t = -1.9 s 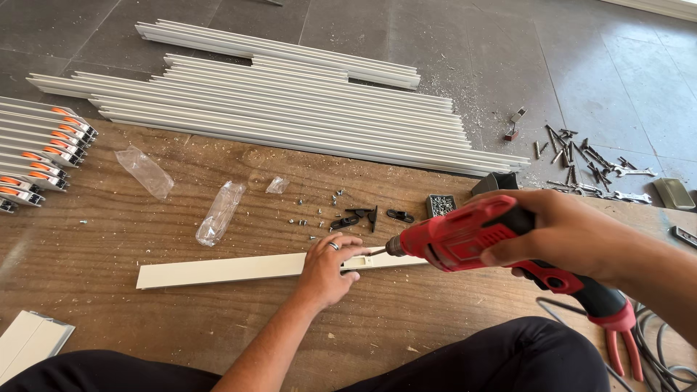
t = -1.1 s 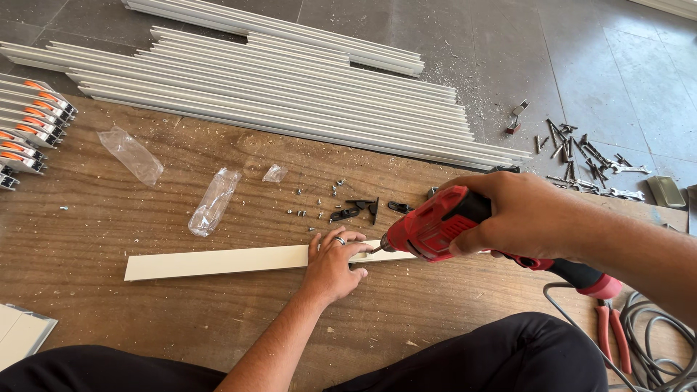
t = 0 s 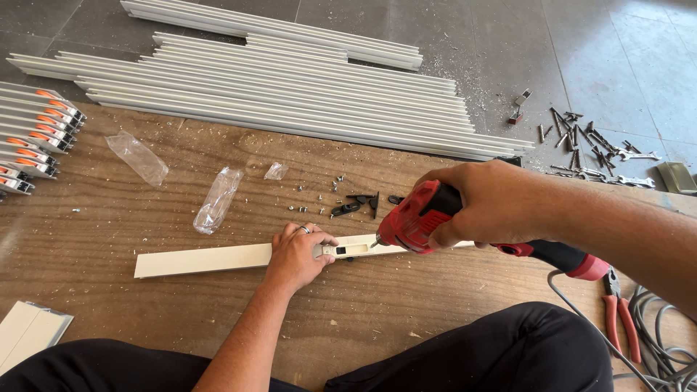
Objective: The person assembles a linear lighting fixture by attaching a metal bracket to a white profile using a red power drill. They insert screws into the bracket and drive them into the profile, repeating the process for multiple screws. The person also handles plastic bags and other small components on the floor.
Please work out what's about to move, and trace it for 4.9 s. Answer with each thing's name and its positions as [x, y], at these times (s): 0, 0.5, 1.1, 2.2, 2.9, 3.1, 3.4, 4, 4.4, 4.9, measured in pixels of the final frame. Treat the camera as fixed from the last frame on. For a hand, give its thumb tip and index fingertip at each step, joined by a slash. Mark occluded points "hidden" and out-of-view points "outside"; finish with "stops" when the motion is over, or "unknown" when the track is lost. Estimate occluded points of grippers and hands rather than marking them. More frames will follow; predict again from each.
red power drill: [427, 218] [423, 218] [414, 217] [404, 219] [401, 217] [396, 223] [395, 224] [400, 214] [403, 216] [474, 226]
left hand: [334, 262]/[336, 245] [334, 262]/[336, 246] [333, 259]/[335, 246] [333, 259]/[337, 245] [333, 258]/[336, 244] [334, 257]/[337, 243] [333, 257]/[337, 243] [344, 258]/[345, 237] [375, 253]/[367, 244] [384, 252]/[372, 249]
right hand: [432, 247]/[422, 200] [429, 248]/[420, 199] [416, 243]/[417, 206] [412, 251]/[402, 201] [408, 248]/[397, 201] [415, 258]/[389, 203] [417, 255]/[391, 205] [409, 240]/[413, 210] [423, 246]/[419, 216] [467, 253]/[464, 214]

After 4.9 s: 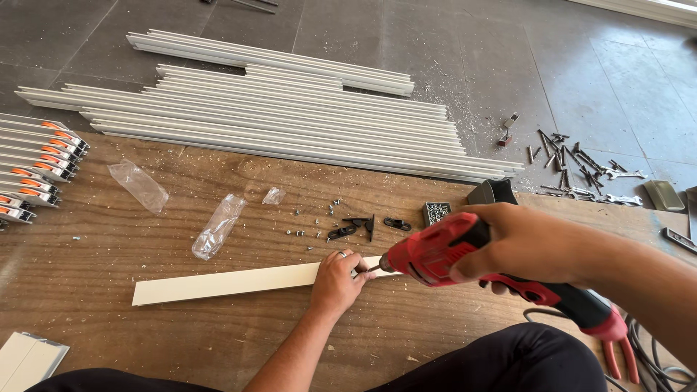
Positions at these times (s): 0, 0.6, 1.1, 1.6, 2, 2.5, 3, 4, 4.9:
red power drill: [455, 250] [470, 247] [463, 246] [470, 245] [483, 242] [483, 272] [460, 290] [470, 259] [498, 279]
small silver screw: [362, 272] [339, 258] [320, 244] hidden hidden hidden hidden hidden hidden
small silver screw: hidden hidden hidden hidden hidden hidden hidden [321, 220] [363, 260]
left hand: [375, 276]/[363, 273] [352, 262]/[346, 258] [331, 249]/[325, 243] [320, 240]/[320, 232] [299, 244]/[298, 231] [327, 240]/[320, 237] [315, 237]/[313, 233] [317, 222]/[322, 220] [359, 261]/[365, 259]
right hand: [448, 278]/[446, 238] [465, 259]/[448, 234] [465, 247]/[455, 243] [477, 264]/[467, 232] [492, 244]/[484, 245] [516, 301]/[484, 244] [493, 317]/[461, 271] [496, 269]/[462, 234] [529, 300]/[505, 254]

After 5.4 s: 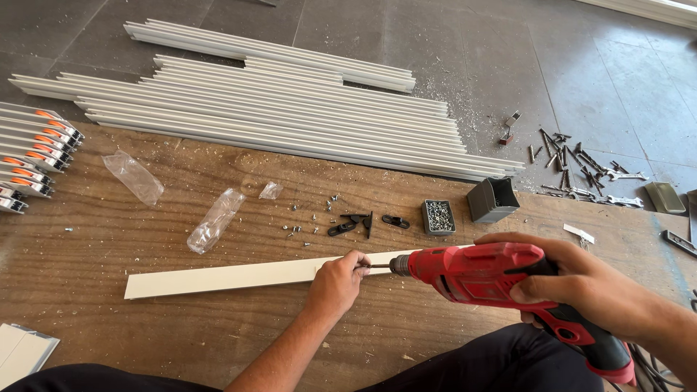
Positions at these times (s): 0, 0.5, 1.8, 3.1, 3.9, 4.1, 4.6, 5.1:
red power drill: [492, 277] [464, 267] [457, 257] [458, 259] [454, 262] [453, 261] [429, 254] [410, 246]
right hand: [510, 293]/[492, 252] [472, 284]/[455, 241] [459, 270]/[450, 231] [464, 271]/[456, 231] [457, 274]/[451, 234] [460, 273]/[450, 235] [430, 273]/[422, 225] [410, 258]/[410, 222]

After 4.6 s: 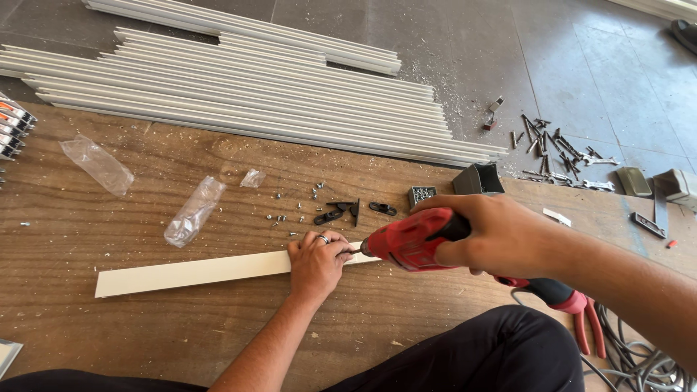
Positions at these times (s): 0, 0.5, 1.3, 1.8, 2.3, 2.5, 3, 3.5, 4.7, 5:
red power drill: [427, 240] [409, 232] [439, 245] [437, 239] [431, 240] [429, 240] [398, 230] [378, 230] [363, 231] [359, 229]
right hand: [430, 260]/[418, 211] [410, 245]/[407, 207] [443, 263]/[437, 218] [436, 261]/[429, 218] [429, 259]/[427, 214] [429, 261]/[421, 218] [399, 251]/[401, 214] [378, 256]/[384, 215] [364, 258]/[383, 225] [367, 262]/[379, 226]

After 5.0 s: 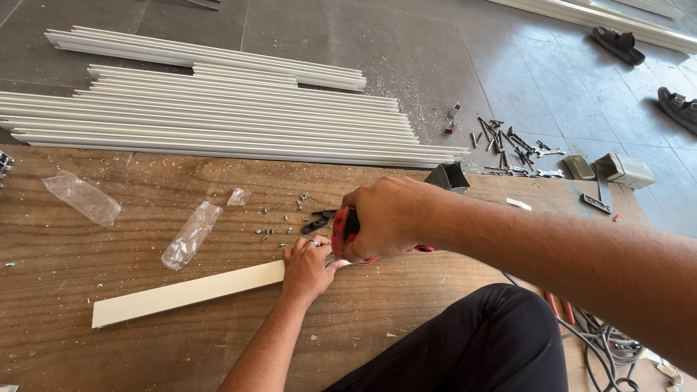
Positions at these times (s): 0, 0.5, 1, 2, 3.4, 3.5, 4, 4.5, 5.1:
red power drill: [345, 232] [358, 230] [361, 233] [361, 234] [374, 231] [372, 236] [410, 241] [389, 258] [390, 254]
left hand: [344, 267]/[337, 252] [343, 267]/[338, 255] [343, 265]/[340, 253] [343, 269]/[340, 258] [308, 278]/[296, 265] [309, 277]/[297, 265] [301, 278]/[296, 264] [273, 247]/[270, 241] [260, 244]/[253, 231]
right hand: [356, 260]/[363, 227] [365, 259]/[368, 233] [373, 258]/[375, 226] [369, 254]/[377, 230] [383, 242]/[382, 225] [380, 256]/[374, 226] [414, 255]/[401, 223] [403, 286]/[389, 245] [401, 282]/[389, 240]

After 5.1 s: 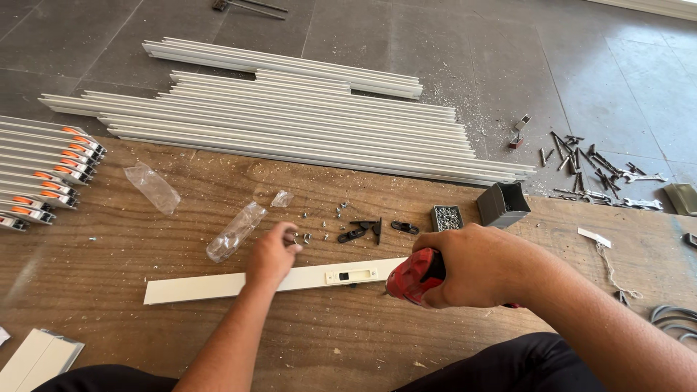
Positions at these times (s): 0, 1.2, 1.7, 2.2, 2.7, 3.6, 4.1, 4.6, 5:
red power drill: [417, 278] [430, 277] [430, 284] [424, 264] [375, 256] [328, 260] [319, 261] [329, 259] [329, 263]
small silver screw: [294, 238] [311, 250] [314, 253] [333, 267] [332, 274] hidden hidden [328, 274] [326, 276]
left hand: [299, 247]/[295, 234] [305, 249]/[315, 251] [308, 249]/[316, 253] [323, 279]/[335, 265] [325, 291]/[331, 274] [327, 291]/[328, 270] [330, 290]/[327, 268] [330, 286]/[327, 270] [332, 283]/[326, 274]
right hand: [425, 310]/[419, 262] [430, 293]/[435, 255] [427, 303]/[423, 260] [425, 281]/[425, 237] [365, 278]/[372, 238] [335, 292]/[336, 252] [332, 294]/[332, 251] [326, 296]/[335, 250] [330, 281]/[355, 256]

